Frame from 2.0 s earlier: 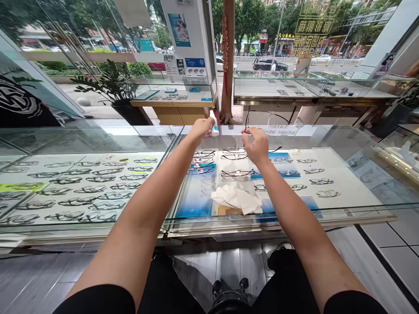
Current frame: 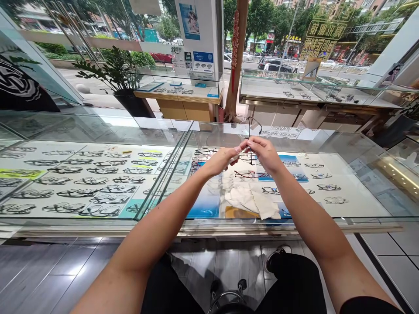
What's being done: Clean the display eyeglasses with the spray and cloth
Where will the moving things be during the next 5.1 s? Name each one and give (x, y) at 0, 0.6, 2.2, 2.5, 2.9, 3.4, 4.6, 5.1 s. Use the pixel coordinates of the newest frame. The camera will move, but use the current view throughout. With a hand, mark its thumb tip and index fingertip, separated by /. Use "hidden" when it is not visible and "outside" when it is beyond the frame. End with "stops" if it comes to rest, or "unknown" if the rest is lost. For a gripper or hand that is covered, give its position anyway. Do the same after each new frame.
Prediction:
small white spray bottle: (232, 157) (233, 156) (182, 133) (183, 134) (181, 135) (185, 138) stops
thin dark-framed eyeglasses: (251, 142) (252, 142) (256, 141) (256, 141) (256, 140) (265, 137) stops
cream cleaning cloth: (253, 200) (253, 200) (253, 200) (253, 200) (253, 200) (253, 200) (238, 175) (241, 180)
left hand: (243, 147)/(234, 163) (242, 148)/(233, 163) (188, 125)/(185, 136) (190, 129)/(186, 135) (192, 131)/(184, 133) (243, 159)/(239, 161) (239, 169)/(243, 170) (246, 176)/(244, 177)
right hand: (246, 141)/(244, 149) (246, 140)/(245, 149) (252, 136)/(249, 143) (252, 135)/(248, 143) (253, 134)/(249, 143) (265, 126)/(261, 133) stops

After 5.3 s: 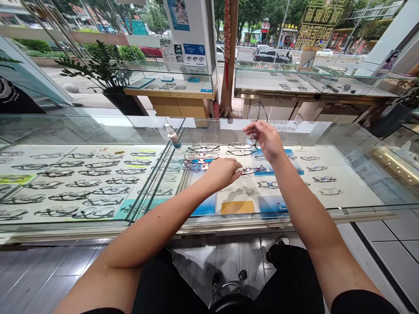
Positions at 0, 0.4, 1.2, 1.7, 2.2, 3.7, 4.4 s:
thin dark-framed eyeglasses: (254, 133) (254, 133) (254, 133) (253, 133) (244, 137) (252, 131) (246, 134)
cream cleaning cloth: (234, 176) (236, 171) (225, 148) (226, 150) (221, 149) (227, 150) (231, 153)
left hand: (240, 172)/(240, 172) (237, 169)/(238, 170) (228, 136)/(224, 149) (225, 133)/(222, 141) (230, 137)/(224, 136) (220, 129)/(218, 137) (232, 139)/(221, 145)
right hand: (253, 120)/(250, 129) (253, 121)/(249, 129) (252, 122)/(249, 130) (250, 124)/(247, 131) (239, 134)/(237, 140) (252, 125)/(249, 131) (243, 129)/(239, 134)

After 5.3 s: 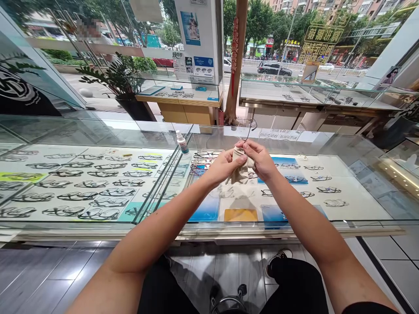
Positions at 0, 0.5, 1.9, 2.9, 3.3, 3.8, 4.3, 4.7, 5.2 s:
thin dark-framed eyeglasses: (245, 147) (245, 146) (243, 146) (244, 147) (246, 148) (242, 146) (236, 139) (240, 137) (240, 133)
cream cleaning cloth: (240, 167) (241, 162) (235, 162) (235, 162) (240, 163) (236, 163) (233, 155) (239, 152) (235, 155)
left hand: (251, 159)/(247, 156) (247, 153)/(250, 149) (243, 148)/(232, 159) (244, 149)/(233, 157) (244, 151)/(241, 157) (242, 147)/(233, 160) (240, 143)/(239, 144) (241, 138)/(243, 143) (242, 141)/(242, 144)
right hand: (243, 144)/(238, 148) (245, 143)/(239, 145) (242, 147)/(240, 148) (242, 148)/(242, 150) (246, 144)/(246, 146) (242, 147)/(241, 150) (237, 132)/(235, 139) (242, 131)/(240, 136) (239, 136)/(235, 139)

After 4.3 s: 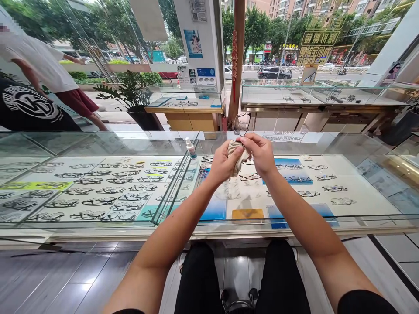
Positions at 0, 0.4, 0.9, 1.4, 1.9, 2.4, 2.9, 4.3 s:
cream cleaning cloth: (238, 157) (243, 154) (240, 157) (242, 156) (236, 150) (231, 150) stops
left hand: (244, 145)/(243, 146) (245, 141)/(247, 146) (246, 144)/(246, 146) (248, 147)/(248, 145) (229, 132)/(236, 141) (226, 129)/(234, 139) (228, 129)/(238, 133) (244, 143)/(238, 142)
right hand: (240, 136)/(239, 142) (245, 135)/(243, 139) (243, 139)/(239, 142) (244, 138)/(241, 141) (248, 136)/(247, 139) (236, 148)/(237, 152) stops

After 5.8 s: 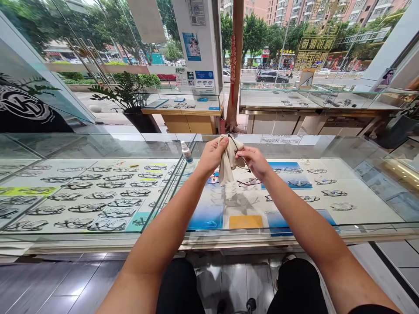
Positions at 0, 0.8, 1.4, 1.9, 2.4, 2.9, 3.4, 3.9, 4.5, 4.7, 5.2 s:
thin dark-framed eyeglasses: (238, 153) (237, 152) (249, 144) (240, 142) (237, 143) (237, 134) stops
cream cleaning cloth: (227, 160) (227, 157) (217, 161) (218, 147) (222, 150) (210, 145) (212, 146) (214, 147) stops
left hand: (231, 137)/(233, 148) (224, 132)/(228, 143) (216, 130)/(214, 148) (242, 151)/(229, 128) (241, 151)/(231, 130) (231, 140)/(213, 125) (232, 140)/(214, 126) (230, 140)/(216, 126) (231, 141)/(216, 129) stops
right hand: (236, 153)/(237, 158) (233, 152)/(235, 158) (248, 138)/(250, 143) (244, 141)/(244, 149) (246, 144)/(245, 152) (243, 145)/(256, 126) (247, 141)/(258, 123) (249, 140)/(261, 122) (252, 144)/(260, 123) (255, 143)/(259, 122) (250, 142)/(257, 125)

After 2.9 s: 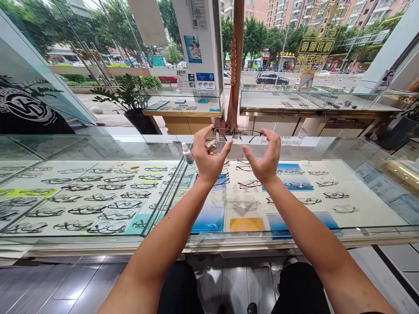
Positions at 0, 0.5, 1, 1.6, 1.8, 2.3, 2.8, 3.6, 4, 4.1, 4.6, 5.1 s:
right hand: (244, 146)/(258, 127) (248, 143)/(259, 125) (250, 142)/(262, 123) (254, 145)/(261, 124) (257, 144)/(261, 124) (252, 143)/(258, 127) (250, 144)/(259, 129) stops

